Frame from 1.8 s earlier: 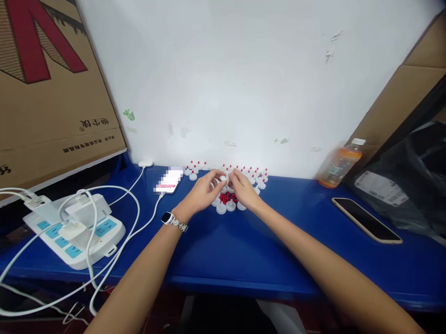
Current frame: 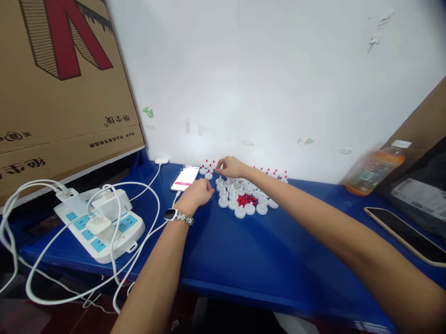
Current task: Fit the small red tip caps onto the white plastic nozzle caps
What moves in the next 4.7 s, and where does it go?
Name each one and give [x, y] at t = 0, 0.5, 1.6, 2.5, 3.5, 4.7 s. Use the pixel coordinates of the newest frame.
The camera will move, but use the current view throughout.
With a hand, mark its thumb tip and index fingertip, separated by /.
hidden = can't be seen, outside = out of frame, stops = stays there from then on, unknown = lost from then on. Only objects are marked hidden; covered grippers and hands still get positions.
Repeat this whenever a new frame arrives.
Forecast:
white plastic nozzle cap: [208, 175] [211, 173] [252, 180] [241, 178] hidden hidden
white plastic nozzle cap: [211, 170] [211, 170] [211, 170] [211, 170] [210, 169] [249, 179]
left hand: [213, 191]/[211, 193] [212, 185]/[206, 183] [253, 175]/[252, 179] [243, 183]/[241, 171] [214, 188]/[211, 195] [251, 178]/[247, 184]
right hand: [217, 172]/[218, 172] [211, 170]/[212, 170] [259, 170]/[261, 189] [248, 173]/[249, 175] [210, 167]/[212, 164] [259, 168]/[262, 186]

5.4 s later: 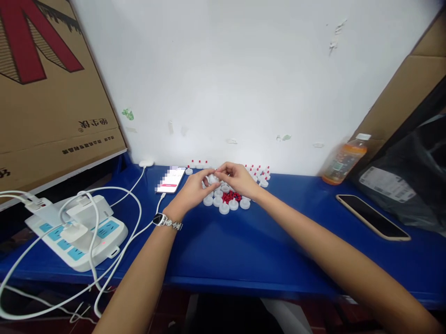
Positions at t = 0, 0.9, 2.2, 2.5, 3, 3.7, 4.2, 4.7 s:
white plastic nozzle cap: [206, 166] [209, 167] [213, 174] [220, 182] [207, 174] hidden hidden hidden
white plastic nozzle cap: [189, 171] [189, 171] [189, 171] [189, 171] [189, 171] [188, 171] [212, 175] [215, 177]
left hand: [220, 183]/[217, 173] [198, 187]/[199, 194] [220, 178]/[216, 170] [225, 188]/[222, 178] [200, 190]/[196, 194] [191, 184]/[189, 181] [218, 178]/[217, 172] [220, 182]/[216, 170]
right hand: [216, 173]/[217, 174] [207, 163]/[210, 161] [238, 173]/[244, 184] [227, 179]/[226, 179] [205, 164]/[202, 165] [188, 169]/[188, 168] [217, 169]/[222, 178] [233, 181]/[235, 184]

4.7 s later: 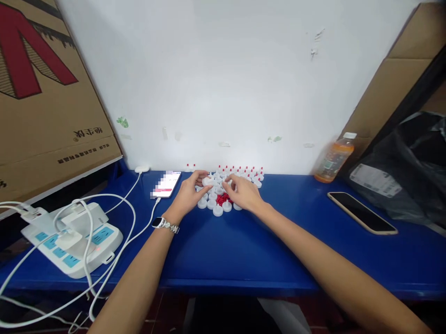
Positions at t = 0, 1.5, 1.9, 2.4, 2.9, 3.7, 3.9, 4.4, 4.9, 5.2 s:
white plastic nozzle cap: hidden hidden [209, 177] [215, 188] [207, 175] [213, 185] [197, 182] hidden hidden hidden
left hand: [212, 186]/[208, 174] [196, 166]/[195, 168] [212, 176]/[213, 175] [222, 192]/[222, 182] [210, 183]/[212, 170] [214, 192]/[212, 181] [186, 183]/[191, 176] [184, 195]/[191, 192] [181, 188]/[186, 186] [198, 181]/[194, 172]
right hand: [225, 184]/[227, 186] [212, 173]/[214, 179] [216, 173]/[221, 180] [224, 180]/[228, 191] [231, 170]/[236, 185] [218, 180]/[219, 183] [202, 178]/[202, 179] [189, 175]/[191, 173] [188, 168]/[189, 166] [195, 171]/[196, 173]

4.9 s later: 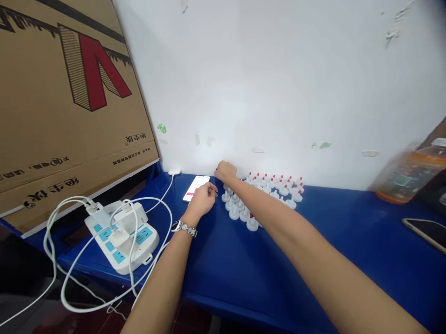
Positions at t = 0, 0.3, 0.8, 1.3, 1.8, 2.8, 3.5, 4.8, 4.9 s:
white plastic nozzle cap: [222, 178] [226, 180] [263, 201] [261, 198] [248, 190] [233, 185] hidden hidden hidden
left hand: [213, 193]/[217, 191] [232, 188]/[228, 178] [269, 210]/[267, 195] [267, 209]/[267, 194] [253, 198]/[252, 185] [225, 177]/[225, 179] [242, 166]/[238, 175] [275, 193]/[271, 194] [276, 194]/[272, 195]
right hand: [218, 172]/[219, 170] [229, 177]/[229, 179] [269, 188]/[270, 205] [268, 192]/[270, 206] [268, 195]/[270, 202] [234, 179]/[233, 180] [294, 178]/[291, 183] [285, 185]/[287, 186] [285, 184]/[285, 184]

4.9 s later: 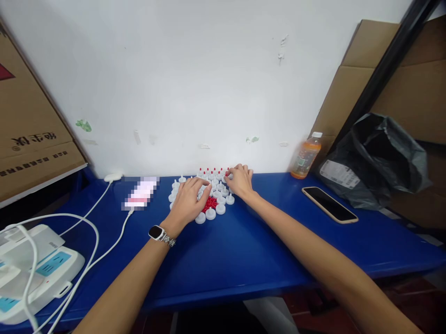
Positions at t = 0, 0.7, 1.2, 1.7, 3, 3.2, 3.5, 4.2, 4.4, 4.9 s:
white plastic nozzle cap: [229, 178] [225, 195] [226, 195] [233, 187] hidden hidden hidden hidden hidden hidden
white plastic nozzle cap: hidden hidden hidden hidden [223, 174] [219, 189] [219, 196] hidden hidden hidden
left hand: [210, 188]/[210, 189] [211, 188]/[211, 198] [213, 186]/[210, 196] [206, 183]/[203, 195] [208, 190]/[207, 196] [210, 189]/[207, 194] [213, 191]/[210, 200] stops
right hand: [226, 176]/[227, 177] [216, 193]/[212, 193] [214, 193]/[214, 193] [230, 188]/[228, 186] [220, 172]/[218, 170] [214, 191]/[212, 188] [214, 197]/[211, 194] [226, 174]/[225, 174] [221, 172]/[219, 172] [216, 173]/[217, 172]

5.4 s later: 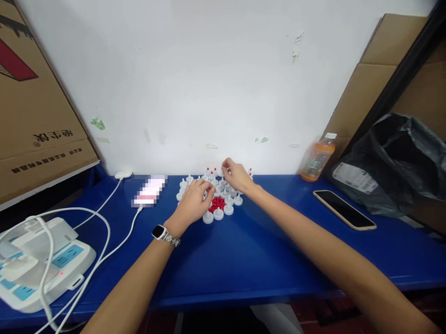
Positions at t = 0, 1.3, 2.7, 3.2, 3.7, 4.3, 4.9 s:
white plastic nozzle cap: [226, 174] [242, 181] hidden hidden hidden hidden hidden
white plastic nozzle cap: hidden hidden [211, 177] [224, 181] [223, 191] [237, 185] hidden
left hand: [215, 189]/[214, 194] [201, 175]/[198, 191] [215, 195]/[213, 201] [215, 188]/[212, 193] [216, 186]/[216, 195] [205, 183]/[203, 194] [210, 192]/[207, 200]
right hand: [224, 169]/[221, 168] [237, 183]/[236, 178] [212, 176]/[214, 173] [220, 180]/[218, 178] [220, 192]/[219, 186] [233, 184]/[233, 181] [222, 172]/[220, 172]

